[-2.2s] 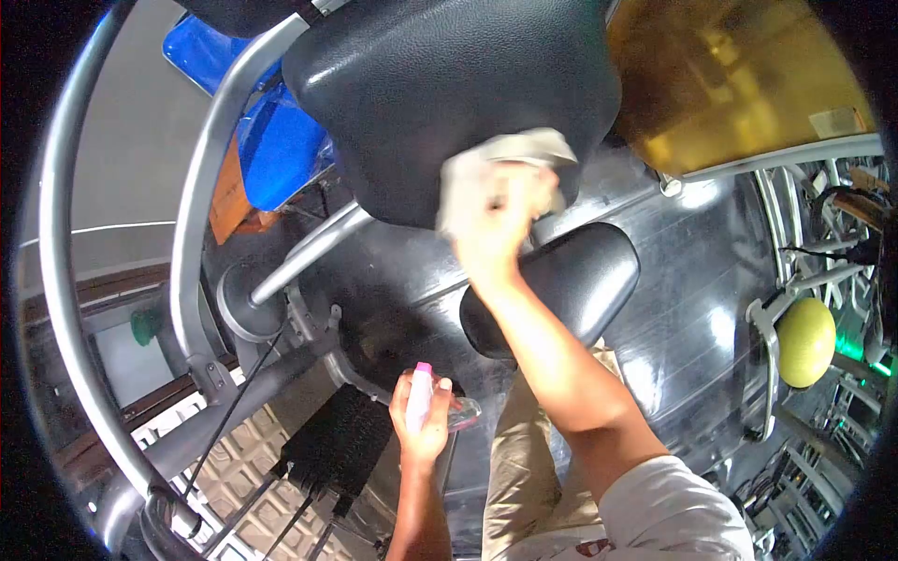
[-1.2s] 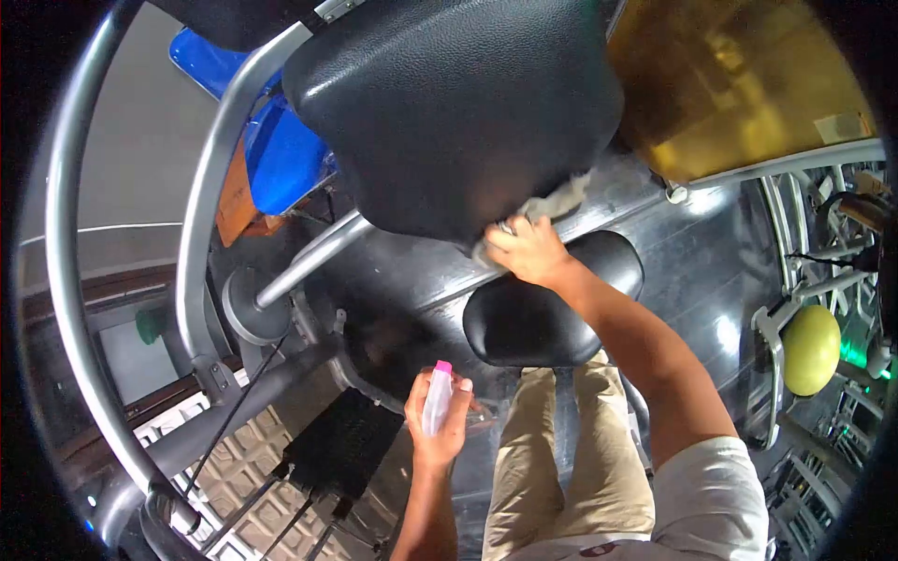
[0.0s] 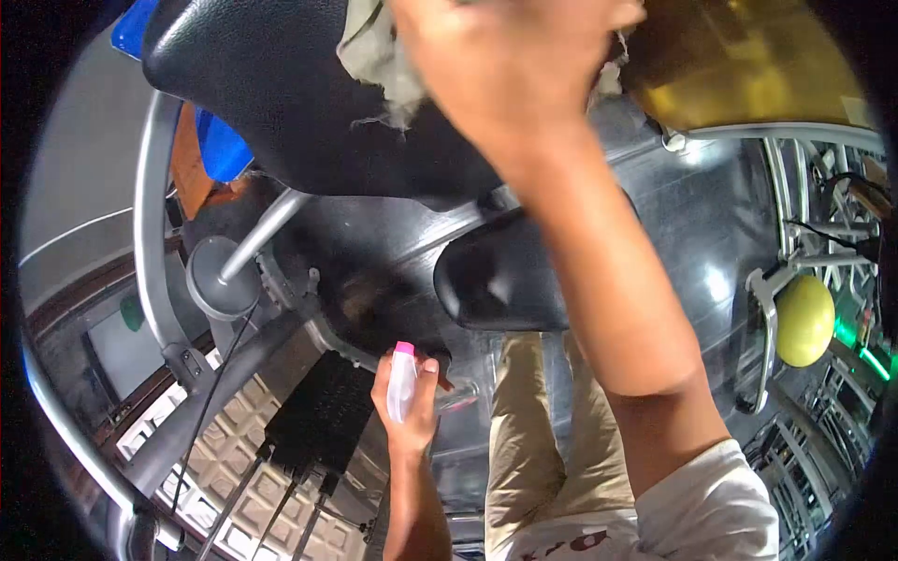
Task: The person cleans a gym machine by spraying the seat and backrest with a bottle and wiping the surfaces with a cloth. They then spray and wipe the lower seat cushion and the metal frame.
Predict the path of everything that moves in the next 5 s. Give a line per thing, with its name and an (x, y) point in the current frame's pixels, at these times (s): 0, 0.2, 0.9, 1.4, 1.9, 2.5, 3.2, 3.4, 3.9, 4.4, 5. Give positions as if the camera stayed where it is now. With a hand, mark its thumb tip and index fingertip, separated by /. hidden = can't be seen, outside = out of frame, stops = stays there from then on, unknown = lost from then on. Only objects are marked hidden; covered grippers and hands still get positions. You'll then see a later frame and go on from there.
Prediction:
beige cleaning cloth: (386, 59) (434, 120) (460, 178) (493, 187) (486, 178) (486, 170) (524, 198) (541, 169) (543, 178) (596, 176) (581, 246)
clear spray bottle with pink nozzle: (406, 384) (394, 387) (431, 403) (432, 400) (444, 389) (497, 418) (497, 425) (503, 415) (527, 422) (541, 413) (571, 311)
left hand: (429, 360)/(420, 361) (419, 360)/(410, 361) (457, 379)/(443, 374) (457, 371)/(442, 368) (467, 365)/(452, 356) (518, 385)/(503, 379) (520, 391)/(503, 389) (526, 379)/(508, 379) (549, 387)/(530, 388) (561, 381)/(544, 384) (588, 297)/(578, 302)
right hand: outside (424, 132)/(452, 129) (475, 154)/(472, 157) (496, 176)/(498, 185) (492, 162)/(511, 188) (507, 150)/(512, 176) (556, 169)/(555, 186) (546, 152)/(540, 158) (554, 157)/(544, 154) (619, 143)/(621, 141) (601, 257)/(603, 228)

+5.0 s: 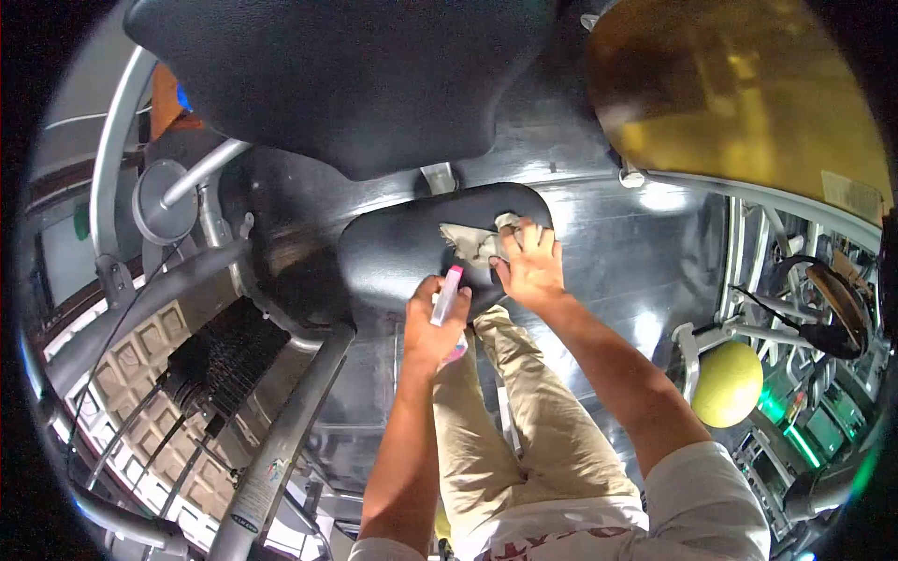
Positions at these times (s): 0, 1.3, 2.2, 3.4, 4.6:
beige cleaning cloth: (480, 243) (539, 242) (535, 224) (524, 262) (531, 185)
clear spray bottle with pink nozzle: (448, 302) (435, 261) stops
left hand: (467, 292)/(457, 294) (456, 262)/(440, 256) (453, 261)/(438, 253) stops
right hand: (498, 259)/(507, 231) (546, 252)/(549, 241) (544, 235)/(540, 223) (534, 274)/(529, 258) (527, 191)/(530, 182)

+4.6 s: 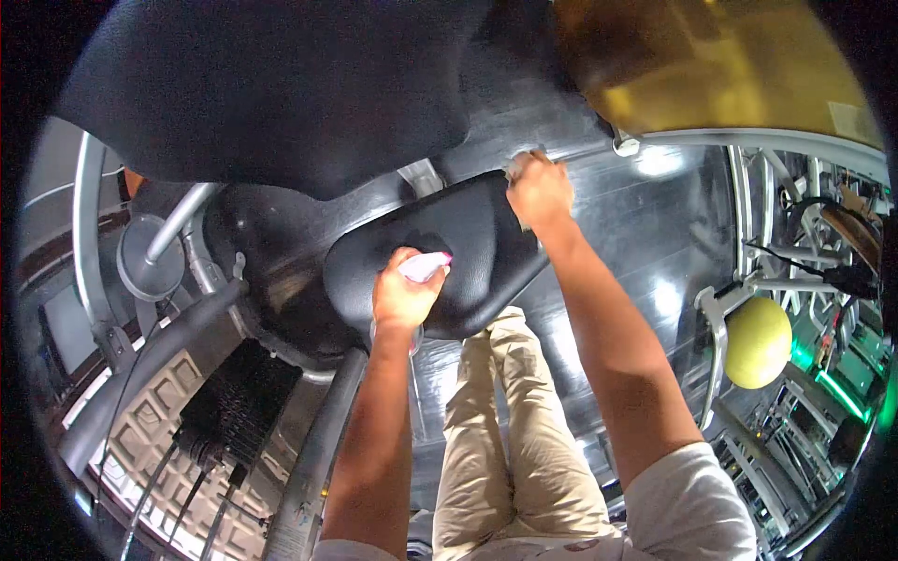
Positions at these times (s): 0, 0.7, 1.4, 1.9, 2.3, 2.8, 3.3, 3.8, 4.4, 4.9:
beige cleaning cloth: (519, 168) (515, 228) (498, 182) (503, 191) (496, 172) (513, 176) (564, 346) (565, 260) (549, 267) (551, 279)
clear spray bottle with pink nozzle: (421, 268) (420, 267) (422, 267) (421, 268) (422, 269) (420, 266) (459, 316) (430, 313) (406, 307) (406, 305)
left hand: (444, 269)/(422, 262) (443, 268)/(423, 260) (446, 268)/(421, 259) (445, 267)/(421, 259) (445, 270)/(421, 261) (445, 267)/(422, 257) (488, 317)/(470, 311) (455, 310)/(433, 302) (442, 314)/(406, 299) (448, 314)/(408, 297)
right hand: (517, 176)/(517, 165) (524, 232)/(515, 217) (514, 196)/(500, 175) (500, 185)/(499, 167) (505, 179)/(501, 168) (527, 185)/(518, 169) (564, 339)/(561, 334) (568, 250)/(568, 248) (559, 253)/(559, 249) (552, 269)/(550, 269)

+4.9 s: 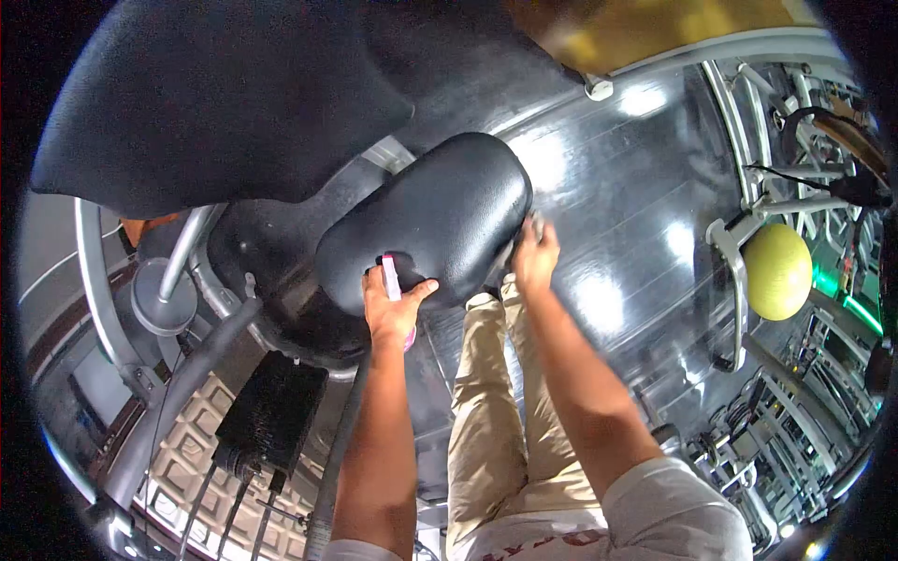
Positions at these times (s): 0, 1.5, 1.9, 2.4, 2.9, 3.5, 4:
beige cleaning cloth: (530, 230) (506, 159) (501, 152) (515, 157) (501, 160) (471, 220) (462, 201)
right hand: (529, 220)/(528, 221) (489, 125)/(491, 126) (467, 123)/(472, 123) (487, 127)/(484, 124) (458, 121)/(470, 123) (476, 234)/(467, 234) (465, 216)/(463, 213)

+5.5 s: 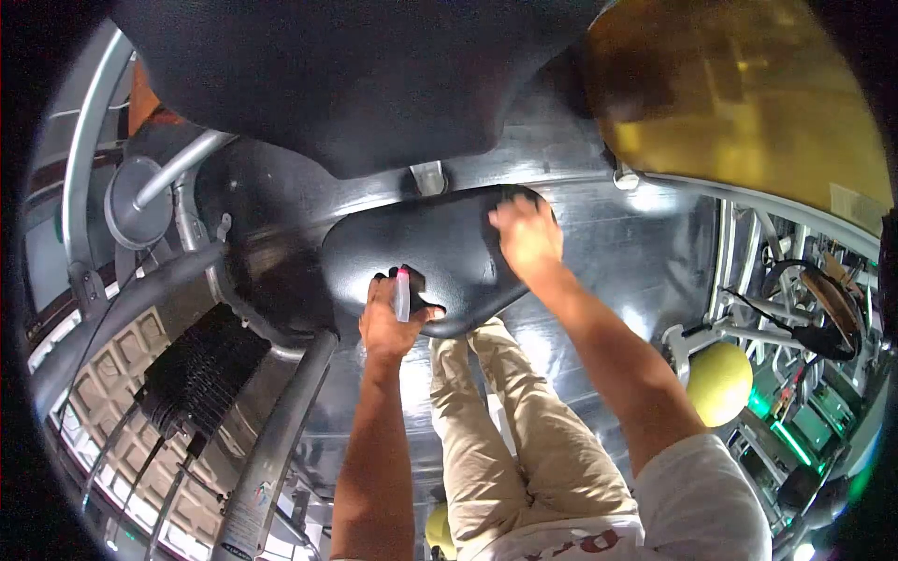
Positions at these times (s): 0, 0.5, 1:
right hand: (497, 219)/(505, 220) (480, 279)/(489, 271) (492, 276)/(503, 274)

